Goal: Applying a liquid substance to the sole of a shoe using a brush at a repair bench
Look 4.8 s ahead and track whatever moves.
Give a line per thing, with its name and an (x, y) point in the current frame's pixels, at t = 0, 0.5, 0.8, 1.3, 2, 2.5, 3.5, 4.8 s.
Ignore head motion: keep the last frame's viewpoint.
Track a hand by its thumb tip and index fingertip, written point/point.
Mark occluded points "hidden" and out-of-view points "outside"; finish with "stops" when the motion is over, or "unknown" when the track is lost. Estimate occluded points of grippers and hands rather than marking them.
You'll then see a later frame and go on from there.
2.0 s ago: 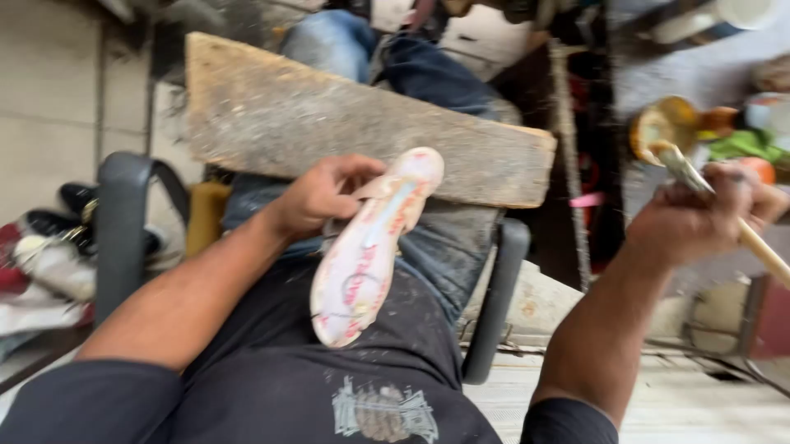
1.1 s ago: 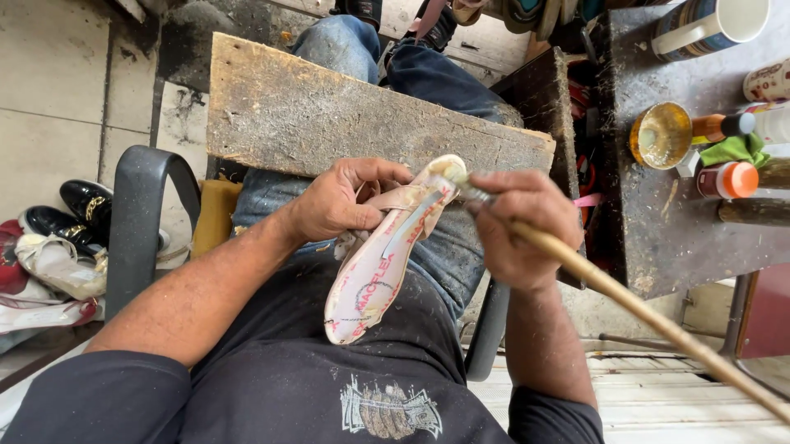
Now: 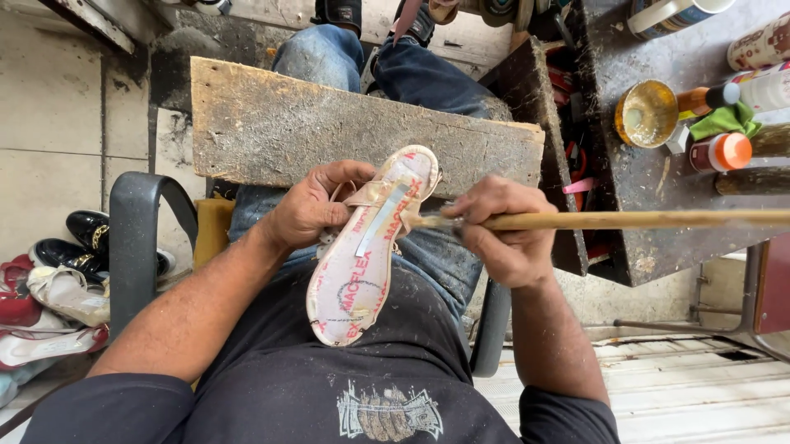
pale pink sandal with printed sole: (373, 243) (380, 248) (382, 247) (376, 246) (373, 249) (376, 247) (376, 245) (317, 191)
long wooden-handled brush: (599, 221) (597, 257) (581, 237) (595, 251) (590, 224) (614, 193) (562, 252) outside
left hand: (354, 217)/(377, 177) (378, 224)/(398, 178) (379, 216)/(396, 175) (375, 216)/(395, 175) (373, 216)/(395, 177) (372, 215)/(392, 177) (378, 212)/(388, 176) (337, 142)/(340, 119)
right hand: (454, 223)/(469, 230) (447, 211)/(462, 229) (438, 210)/(453, 227) (457, 183)/(466, 202) (448, 182)/(460, 199) (468, 139)/(491, 151) (410, 230)/(437, 243) (705, 103)/(703, 112)

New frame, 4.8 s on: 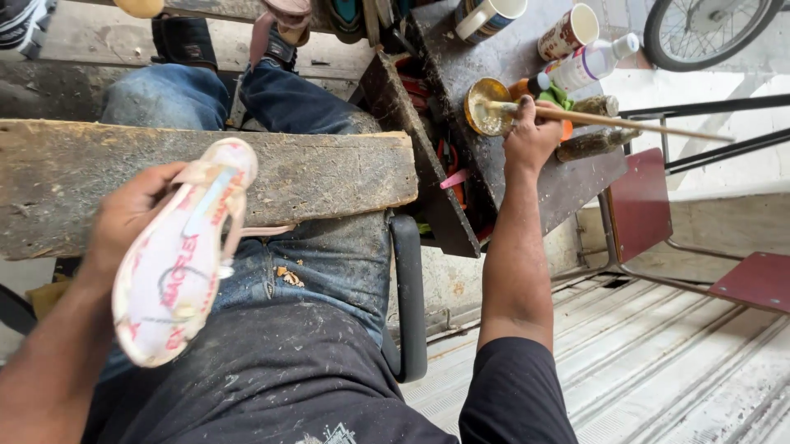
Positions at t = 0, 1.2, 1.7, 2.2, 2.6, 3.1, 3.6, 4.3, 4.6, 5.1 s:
pale pink sandal with printed sole: (185, 250) (244, 263) (255, 253) (255, 245) (256, 249) (258, 248) stops
long wooden-handled brush: (605, 121) (407, 274) (417, 240) (410, 270) (412, 232) (437, 202) (436, 162) (420, 229) (428, 210) (455, 177)
left hand: (194, 194)/(195, 167) (230, 322)/(230, 280) (249, 307)/(244, 260) (247, 306)/(244, 272) (246, 306)/(245, 271) (253, 307)/(251, 258) (257, 307)/(246, 235) (252, 308)/(248, 239) (254, 310)/(250, 245) (256, 305)/(253, 246)
right hand: (529, 96)/(530, 103) (283, 243)/(294, 253) (296, 214)/(306, 222) (266, 267)/(278, 274) (293, 211)/(307, 217) (313, 177)/(323, 187) (330, 179)/(327, 181) (308, 199)/(315, 206) (314, 182)/(321, 192) (338, 203)/(345, 203)

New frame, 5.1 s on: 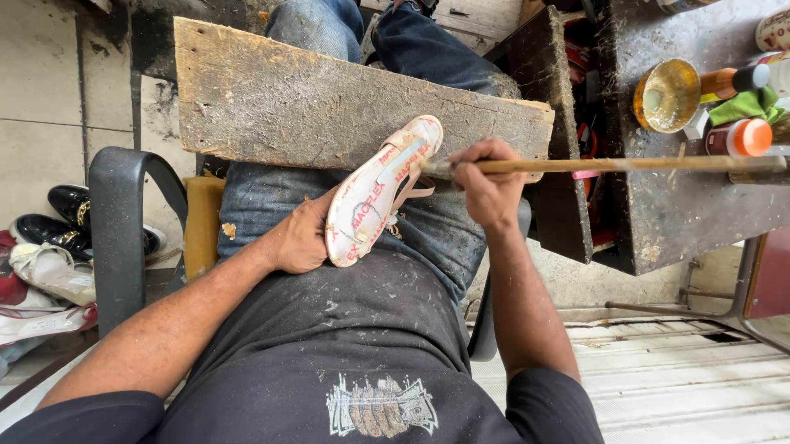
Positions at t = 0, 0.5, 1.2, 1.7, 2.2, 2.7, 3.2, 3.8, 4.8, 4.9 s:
long wooden-handled brush: (602, 164) outside outside (518, 223) (529, 220) (540, 174) (514, 218) (512, 222) (554, 203) (588, 159)
left hand: (360, 242)/(370, 184) (343, 241)/(346, 182) (353, 233)/(349, 175) (361, 239)/(360, 180) (356, 236)/(359, 194) (361, 237)/(364, 189) (366, 234)/(369, 187) (364, 232)/(366, 192) (369, 218)/(371, 188) (367, 215)/(369, 185)
right hand: (457, 162)/(466, 164) (703, 105)/(712, 100) (748, 113)/(740, 125) (382, 203)/(400, 196) (373, 209)/(387, 212) (425, 160)/(438, 162) (368, 221)/(380, 225) (363, 239)/(391, 245) (404, 178)/(418, 179) (446, 145)/(458, 146)

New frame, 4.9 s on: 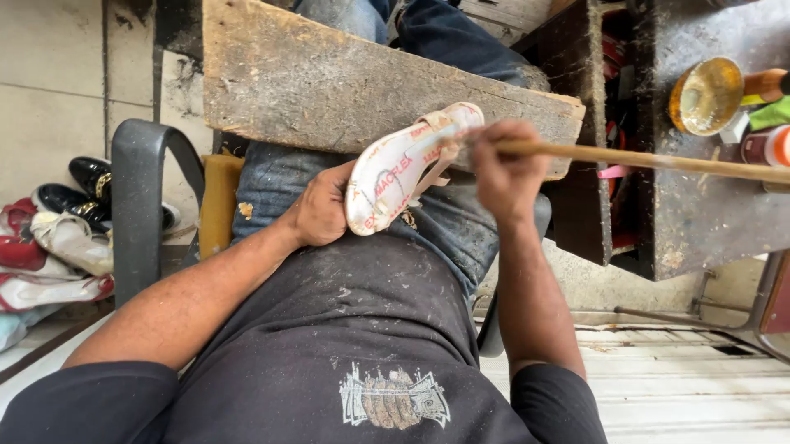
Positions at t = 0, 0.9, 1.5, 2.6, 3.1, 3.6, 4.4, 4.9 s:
pale pink sandal with printed sole: (405, 163) (406, 171) (409, 167) (389, 130) (420, 131) (418, 128) (405, 141) (411, 149)
long wooden-handled brush: (623, 158) (651, 149) (575, 186) outside (624, 195) (596, 176) (604, 150) (607, 136)
left hand: (389, 201)/(393, 170) (390, 217)/(397, 164) (392, 215)/(396, 173) (329, 125)/(348, 84) (369, 147)/(389, 96) (380, 160)/(393, 103) (371, 169)/(384, 107) (381, 174)/(393, 119)
right hand: (474, 134)/(487, 136) (497, 123)/(506, 127) (401, 237)/(419, 219) (786, 93)/(785, 113) (497, 167)/(524, 162) (433, 165)/(464, 159) (467, 127)/(488, 134) (481, 115)/(504, 120)

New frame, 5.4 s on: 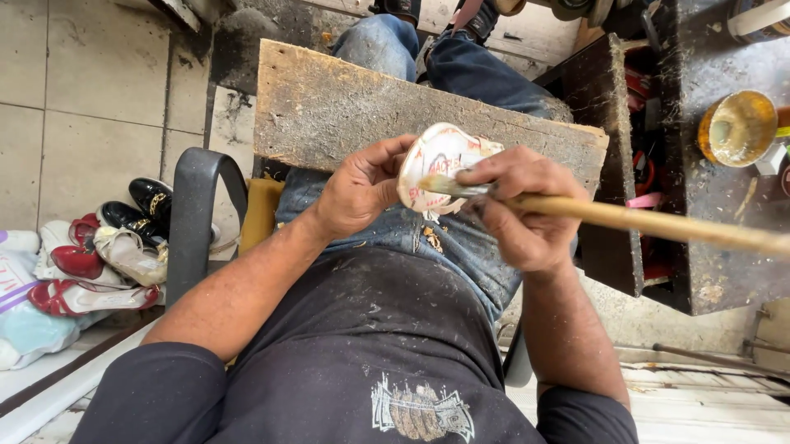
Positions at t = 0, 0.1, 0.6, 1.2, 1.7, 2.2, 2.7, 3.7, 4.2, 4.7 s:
pale pink sandal with printed sole: (442, 166) (445, 160) (444, 216) (433, 236) (426, 216) (437, 144) (432, 163) (410, 173) (423, 173) (416, 178)
long wooden-handled brush: (611, 216) (614, 245) (679, 198) (659, 231) (642, 204) (626, 267) (618, 143) outside (680, 164) (619, 123)
left hand: (410, 188)/(420, 138) (410, 181)/(422, 131) (434, 104)/(467, 119) (436, 143)/(453, 147) (405, 137)/(425, 138) (435, 204)/(421, 172) (427, 214)/(418, 177) (390, 234)/(396, 184) (411, 229)/(411, 194) (405, 232)/(406, 195)
right hand: (478, 198)/(500, 204) (451, 215)/(466, 224) (506, 129)/(535, 135) (476, 170)/(493, 192) (473, 242)/(486, 246) (444, 206)/(460, 210) (480, 124)/(491, 126) outside (518, 152)/(544, 149) (447, 136)/(464, 132)

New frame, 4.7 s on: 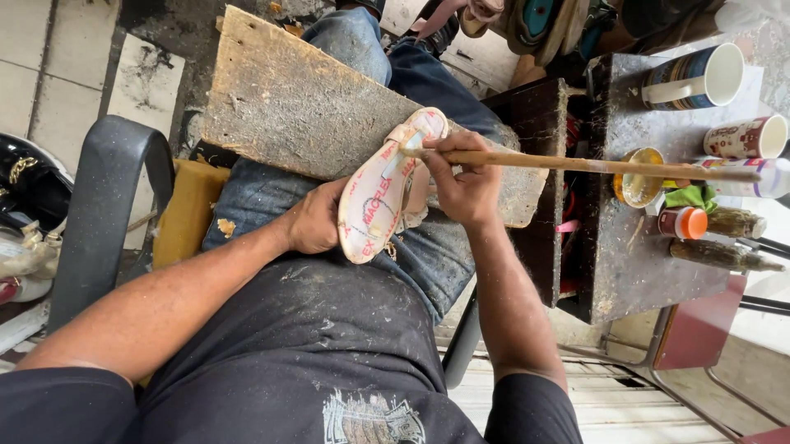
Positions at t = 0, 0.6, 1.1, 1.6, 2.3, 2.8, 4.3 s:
long wooden-handled brush: (580, 164) (620, 115) (604, 147) (592, 158) (583, 99) (510, 83) (549, 207)
right hand: (425, 148)/(442, 147) (473, 113)/(486, 113) (471, 130)/(487, 133) (438, 161)/(448, 165) (450, 128)/(466, 131) (429, 125)/(443, 130) (434, 138)/(435, 147)

